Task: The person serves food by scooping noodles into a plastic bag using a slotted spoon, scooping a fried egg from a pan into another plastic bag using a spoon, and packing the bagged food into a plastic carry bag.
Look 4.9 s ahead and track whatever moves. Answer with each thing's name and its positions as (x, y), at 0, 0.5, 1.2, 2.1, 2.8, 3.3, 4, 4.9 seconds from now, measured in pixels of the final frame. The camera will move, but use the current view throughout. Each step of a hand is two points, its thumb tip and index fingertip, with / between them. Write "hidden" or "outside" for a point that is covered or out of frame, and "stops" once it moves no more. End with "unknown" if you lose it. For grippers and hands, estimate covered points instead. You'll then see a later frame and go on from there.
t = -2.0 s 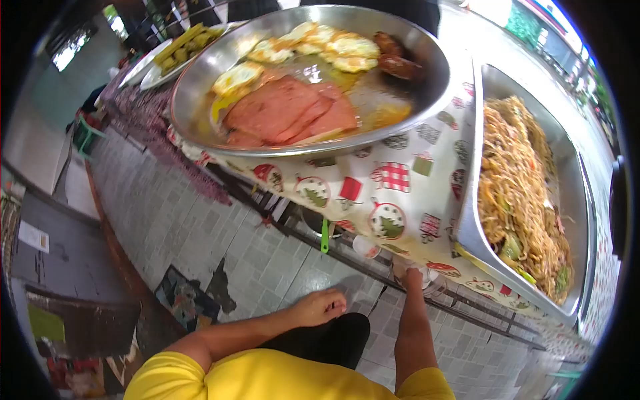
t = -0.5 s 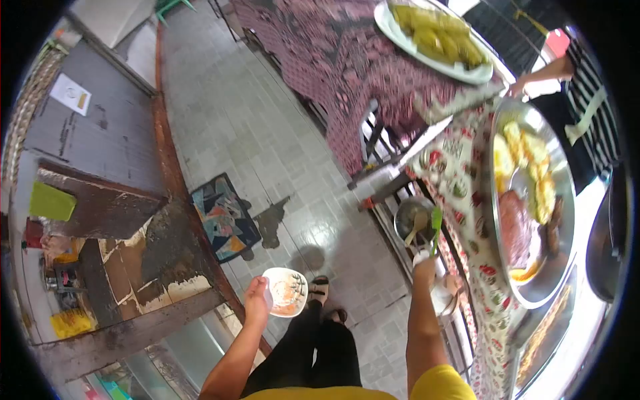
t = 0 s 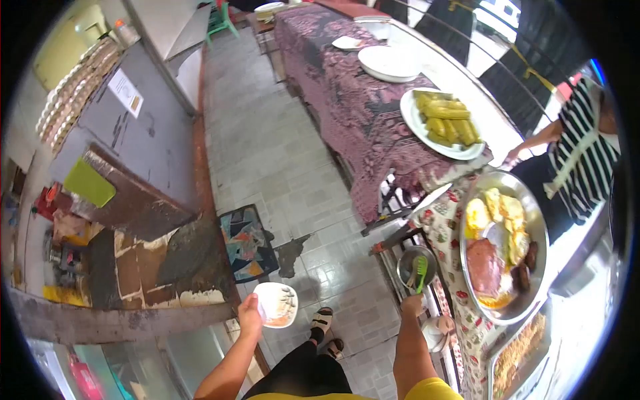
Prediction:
small white patterned bowl: (274, 305) (335, 329) outside (311, 319) (216, 85) (251, 13) outside outside
green slotted pasta spoon: (418, 278) (417, 388) hidden (401, 316) (262, 66) (264, 4) outside outside
left hand: (253, 295)/(259, 293) (327, 316)/(332, 310) outside (302, 288)/(305, 292) (206, 79)/(209, 83) (249, 8)/(250, 12) outside outside
right hand: (411, 298)/(419, 295) (413, 392)/(408, 393) outside (372, 329)/(373, 322) (259, 74)/(266, 80) (256, 8)/(258, 13) outside outside/(264, 1)

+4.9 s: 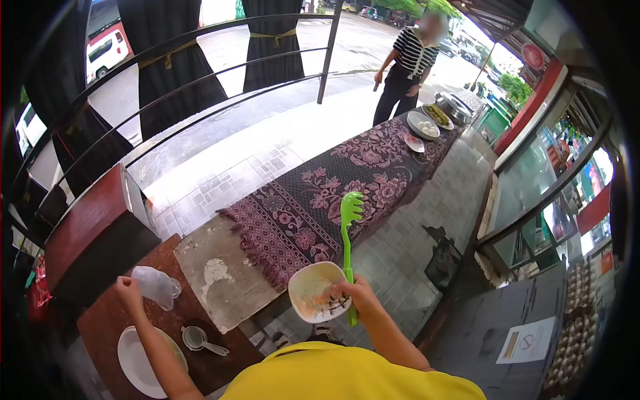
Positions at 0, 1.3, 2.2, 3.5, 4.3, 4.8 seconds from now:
small white patterned bowl: (320, 292) (295, 291) (136, 273) (132, 169) (471, 233) (498, 213)
green slotted pasta spoon: (348, 255) (318, 241) (122, 240) (136, 134) (481, 205) (509, 202)
clear plastic bag: hidden hidden (137, 293) (112, 224) (433, 176) (480, 195)
bundle of plastic bags: (156, 286) (154, 282) (144, 303) (150, 285) (317, 243) hidden
left hand: (132, 275)/(130, 279) (163, 305)/(163, 299) (148, 314)/(148, 305) (161, 303)/(162, 304) (405, 164)/(411, 157) (483, 180)/(481, 180)
right hand: (333, 285)/(330, 283) (304, 283)/(299, 276) (132, 265)/(135, 264) (133, 164)/(134, 167) (477, 223)/(463, 218) (502, 209)/(499, 208)

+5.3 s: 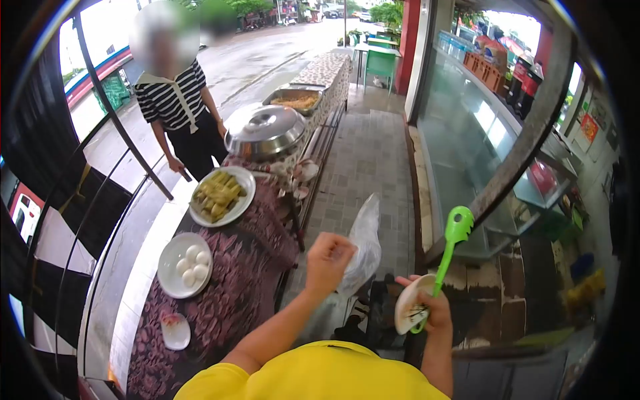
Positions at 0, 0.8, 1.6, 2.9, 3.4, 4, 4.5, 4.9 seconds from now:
small white patterned bowl: (414, 304) (380, 137) (364, 91) (353, 81) (344, 98) (350, 104) (342, 112) (333, 103)
green slotted pasta spoon: (443, 268) (386, 117) (370, 90) (354, 74) (366, 88) (379, 105) (393, 102) (343, 74)
clear plastic bag: (362, 247) (370, 114) (364, 86) (350, 80) (351, 90) (358, 99) (348, 117) (337, 108)
left hand: (348, 247)/(343, 245) (370, 114)/(369, 118) (372, 86)/(372, 82) (358, 80)/(351, 83) (346, 99)/(343, 100) (350, 104)/(345, 107) (346, 111)/(339, 115) (335, 103)/(328, 107)
right hand: (422, 293)/(414, 279) (383, 131)/(382, 132) (367, 96)/(364, 95) (356, 80)/(352, 78) (372, 89)/(370, 85) (383, 105)/(377, 101) (387, 99)/(390, 102) (351, 76)/(352, 77)

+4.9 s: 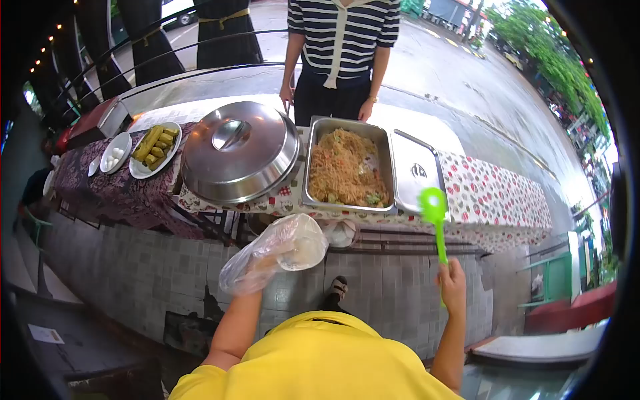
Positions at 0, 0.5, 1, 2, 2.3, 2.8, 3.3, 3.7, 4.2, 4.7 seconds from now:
small white patterned bowl: (298, 243) (309, 206) (311, 195) (309, 191) (311, 191) (297, 180) (300, 164) (326, 147) (348, 140) (345, 140)
green slotted pasta spoon: (441, 245) (377, 158) (386, 168) (376, 186) (381, 184) (393, 183) (406, 167) (438, 131) (420, 133) (382, 138)
clear plastic bag: (275, 253) (294, 214) (292, 203) (292, 202) (295, 203) (287, 200) (286, 179) (309, 152) (324, 145) (332, 143)
left hand: (277, 246)/(284, 235) (287, 209)/(293, 200) (295, 196)/(298, 187) (294, 200)/(300, 190) (299, 200)/(300, 190) (296, 194)/(285, 184) (288, 180)/(282, 169) (308, 152)/(302, 146) (323, 137)/(328, 128) (323, 129)/(329, 129)
right hand: (442, 266)/(440, 270) (403, 169)/(386, 153) (408, 182)/(397, 165) (387, 189)/(381, 185) (392, 187)/(386, 184) (403, 184)/(394, 184) (419, 170)/(410, 170) (457, 138)/(447, 136) (441, 140)/(430, 135) (426, 158)/(403, 137)

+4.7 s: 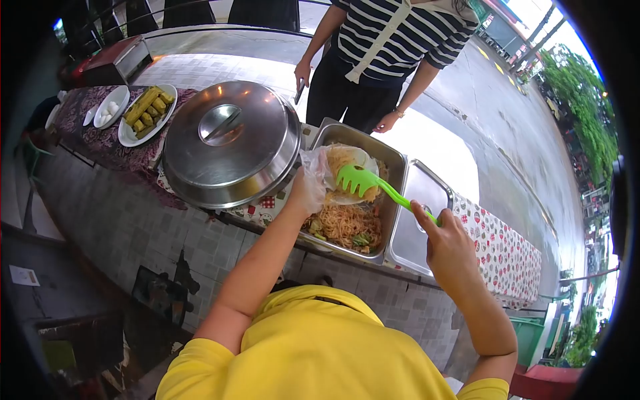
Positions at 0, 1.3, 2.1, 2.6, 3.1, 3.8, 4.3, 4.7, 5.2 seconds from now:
small white patterned bowl: (348, 175) (352, 170) (327, 166) (313, 162) (318, 167) (334, 170) (327, 168) (324, 159) (324, 150)
green slotted pasta spoon: (394, 195) (424, 197) (415, 227) (370, 228) (412, 199) (401, 178) (385, 229) (381, 245) (415, 236)
clear plastic bag: (331, 174) (342, 169) (318, 167) (299, 163) (305, 171) (322, 175) (316, 169) (312, 158) (311, 150)
left hand: (325, 155)/(334, 152) (320, 151)/(331, 154) (299, 149)/(308, 153) (283, 143)/(293, 141) (290, 157)/(293, 149) (303, 161)/(301, 154) (298, 150)/(294, 147) (292, 137)/(301, 132) (296, 132)/(306, 128)
right hand: (437, 240)/(420, 206) (464, 237)/(453, 210) (445, 250)/(441, 228) (399, 243)/(391, 226) (438, 207)/(427, 194) (421, 192)/(418, 185) (398, 236)/(394, 241) (393, 248)/(380, 252) (434, 243)/(414, 245)

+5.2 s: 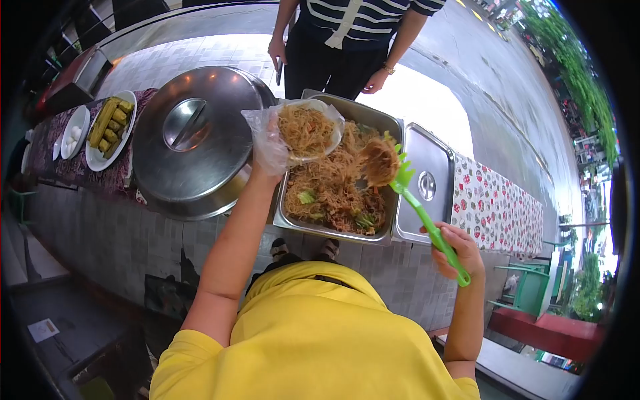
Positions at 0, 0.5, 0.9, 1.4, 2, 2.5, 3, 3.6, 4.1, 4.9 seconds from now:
small white patterned bowl: (309, 130) (352, 153) (362, 160) (362, 157) (337, 153) (324, 147) (325, 153) (338, 161) (313, 163) (312, 154)
green slotted pasta spoon: (426, 220) (496, 204) (442, 194) (417, 178) (423, 239) (407, 217) (418, 179) (421, 175) (408, 199) (418, 207)
clear plastic bag: (294, 133) (341, 153) (346, 156) (345, 154) (324, 153) (308, 150) (310, 155) (326, 163) (297, 166) (296, 158)
left hand: (273, 116)/(284, 108) (331, 130)/(338, 124) (334, 125)/(347, 121) (344, 144)/(353, 124) (312, 136)/(315, 124) (287, 133)/(290, 122) (297, 136)/(300, 128) (316, 155)/(314, 136) (286, 168)/(273, 135) (281, 145)/(278, 127)
right hand: (448, 227)/(426, 230) (528, 223)/(499, 227) (465, 214)/(451, 206) (440, 230)/(443, 195) (453, 268)/(445, 246) (429, 249)/(423, 230) (438, 212)/(436, 190) (431, 198)/(432, 191) (422, 204)/(417, 207) (433, 213)/(423, 214)

